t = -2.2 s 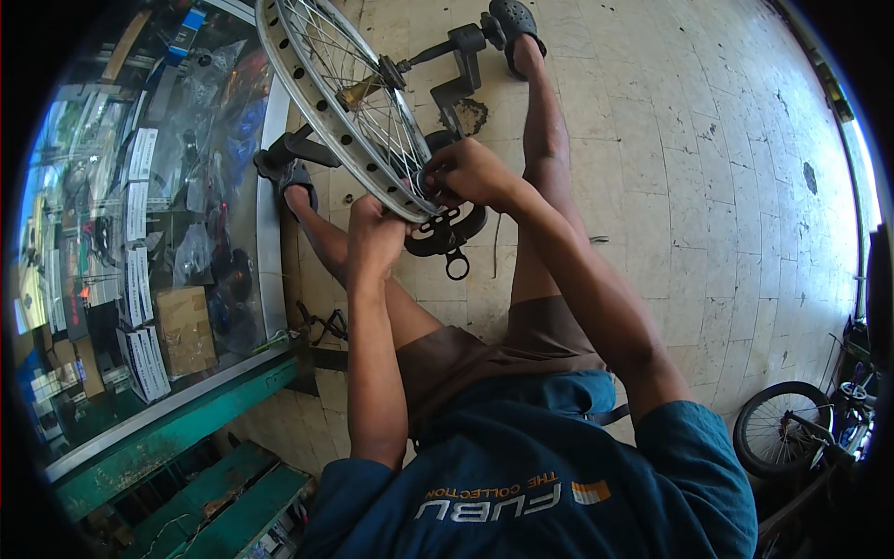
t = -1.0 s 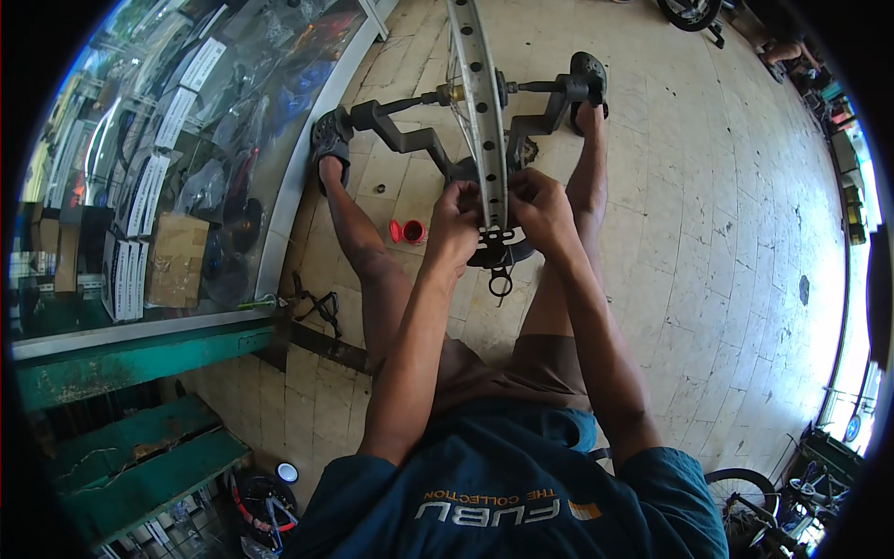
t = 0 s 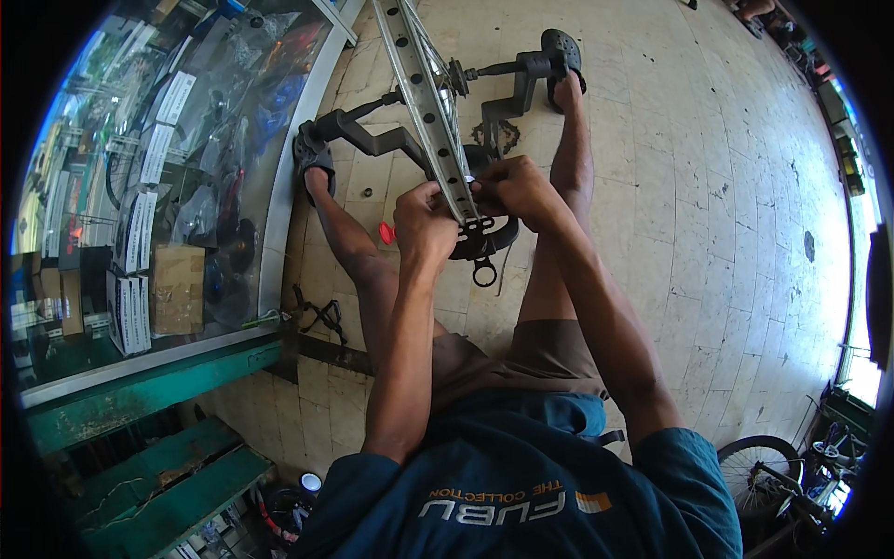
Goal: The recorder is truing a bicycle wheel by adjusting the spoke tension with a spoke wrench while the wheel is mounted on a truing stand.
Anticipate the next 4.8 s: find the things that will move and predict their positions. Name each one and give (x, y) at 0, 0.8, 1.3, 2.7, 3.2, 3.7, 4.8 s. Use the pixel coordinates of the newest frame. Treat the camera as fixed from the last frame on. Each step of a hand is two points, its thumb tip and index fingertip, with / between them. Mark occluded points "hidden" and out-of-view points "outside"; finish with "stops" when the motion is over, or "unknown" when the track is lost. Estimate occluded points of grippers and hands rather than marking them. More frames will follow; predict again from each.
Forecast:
round metal spoke wrench: (472, 186) (518, 156) (541, 197) (534, 227) stops
left hand: (462, 203)/(459, 199) (430, 142)/(404, 112) (436, 199)/(415, 170) (444, 229)/(416, 188) (440, 225)/(410, 181) (435, 222)/(406, 180) (438, 186)/(402, 149)
right hand: (479, 188)/(477, 194) (520, 162)/(515, 156) (545, 198)/(538, 194) (538, 231)/(533, 229) stops

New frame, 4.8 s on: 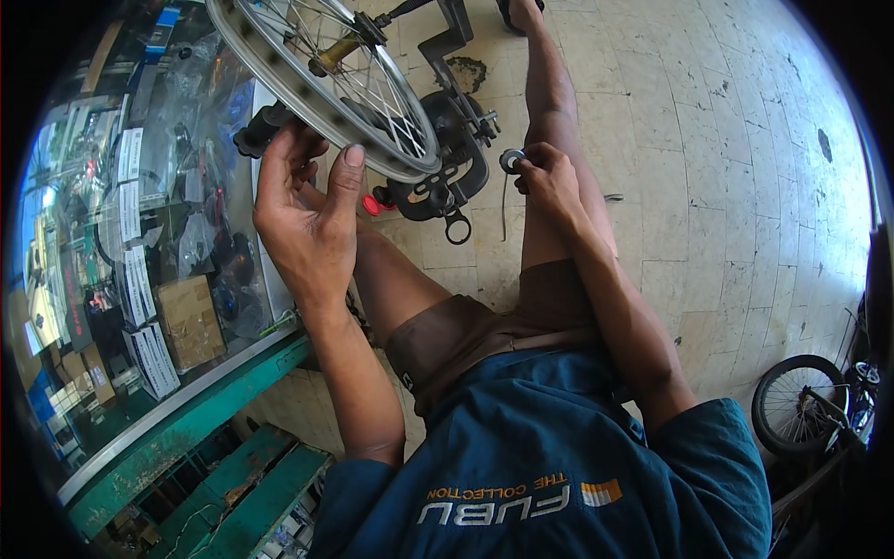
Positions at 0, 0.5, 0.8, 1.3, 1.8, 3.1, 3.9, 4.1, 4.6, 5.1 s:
silver spoked bicycle wheel: (330, 67) (330, 66) (331, 67) (328, 68) (326, 64) (309, 73) stops
round metal spoke wrench: (513, 161) (512, 161) (510, 161) (510, 162) (508, 142) (408, 147) (400, 146) (398, 147) (397, 148) (409, 153)
left hand: (359, 153)/(313, 128) (364, 147)/(326, 128) (373, 152)/(345, 142) (381, 162)/(349, 149) (367, 165)/(351, 150) (399, 164)/(390, 137) (378, 157)/(381, 143) (381, 156)/(376, 137) (381, 162)/(385, 148) (389, 168)/(381, 158)
right hand: (522, 164)/(519, 164) (522, 164)/(519, 164) (519, 164)/(517, 163) (519, 165)/(517, 164) (520, 153)/(518, 150) (438, 147)/(430, 142) (427, 142)/(424, 140) (419, 148)/(422, 141) (419, 148)/(424, 143) (424, 151)/(424, 150)

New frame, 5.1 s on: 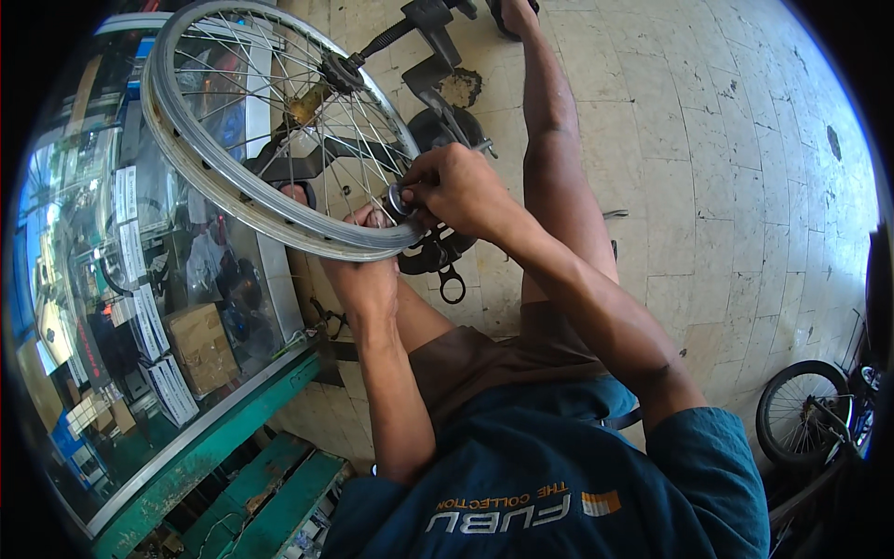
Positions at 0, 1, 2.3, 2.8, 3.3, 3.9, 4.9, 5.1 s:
silver spoked bicycle wheel: (288, 120) (283, 126) (275, 140) (273, 147) (273, 146) (276, 141) (278, 136) (279, 133)
left hand: (380, 219)/(372, 205) (394, 230)/(382, 205) (391, 239)/(383, 212) (392, 243)/(378, 214) (391, 238)/(380, 217) (386, 243)/(373, 224) (386, 253)/(368, 223) (382, 245)/(365, 218)
right hand: (415, 197)/(415, 194) (418, 201)/(405, 192) (408, 205)/(402, 191) (413, 212)/(401, 192) (407, 215)/(402, 205) stops

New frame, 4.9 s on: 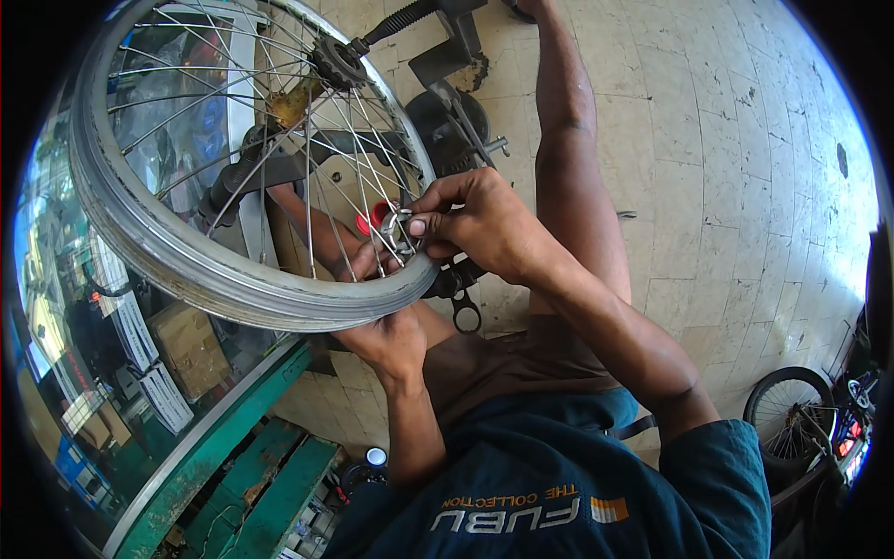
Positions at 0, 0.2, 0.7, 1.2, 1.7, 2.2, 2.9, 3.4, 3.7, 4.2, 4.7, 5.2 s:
silver spoked bicycle wheel: (261, 140) (262, 136) (271, 129) (273, 129) (275, 127) (265, 127) (245, 124) (236, 125) (253, 114) (238, 117) (241, 109) (234, 111)
round metal spoke wrench: (400, 228) (402, 224) (402, 226) (402, 226) (402, 226) (287, 185) (225, 92) (218, 110) (196, 91) (189, 66) (183, 99) (193, 148)
left hand: (392, 275)/(371, 241) (388, 266)/(368, 236) (388, 248)/(381, 228) (395, 242)/(386, 224) (378, 240)/(373, 224) (287, 229)/(263, 202) (230, 156)/(199, 117) (229, 145)/(198, 77) (208, 108)/(192, 56) (123, 135)/(154, 96) (126, 147)/(153, 134) (145, 210)/(170, 189)
right hand: (418, 231)/(411, 227) (417, 229)/(411, 229) (410, 224)/(414, 211) (415, 216)/(427, 204) (429, 226)/(417, 220) (281, 196)/(263, 165) (215, 97)/(260, 126) (209, 103)/(231, 115) (215, 100)/(188, 48) (221, 80)/(177, 38) (217, 123)/(171, 69) (236, 166)/(172, 123)

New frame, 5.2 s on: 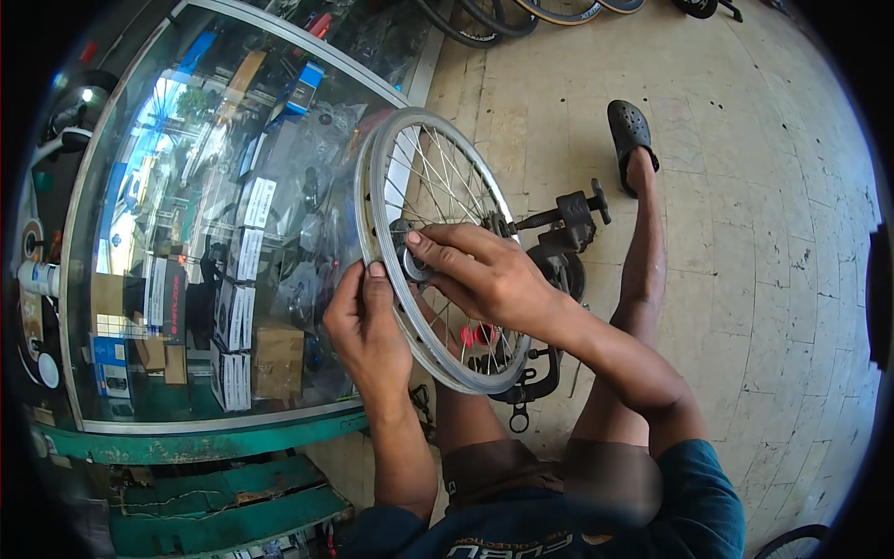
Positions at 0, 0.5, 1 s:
left hand: (374, 275)/(389, 271) (377, 287)/(389, 277) (383, 291)/(389, 284)

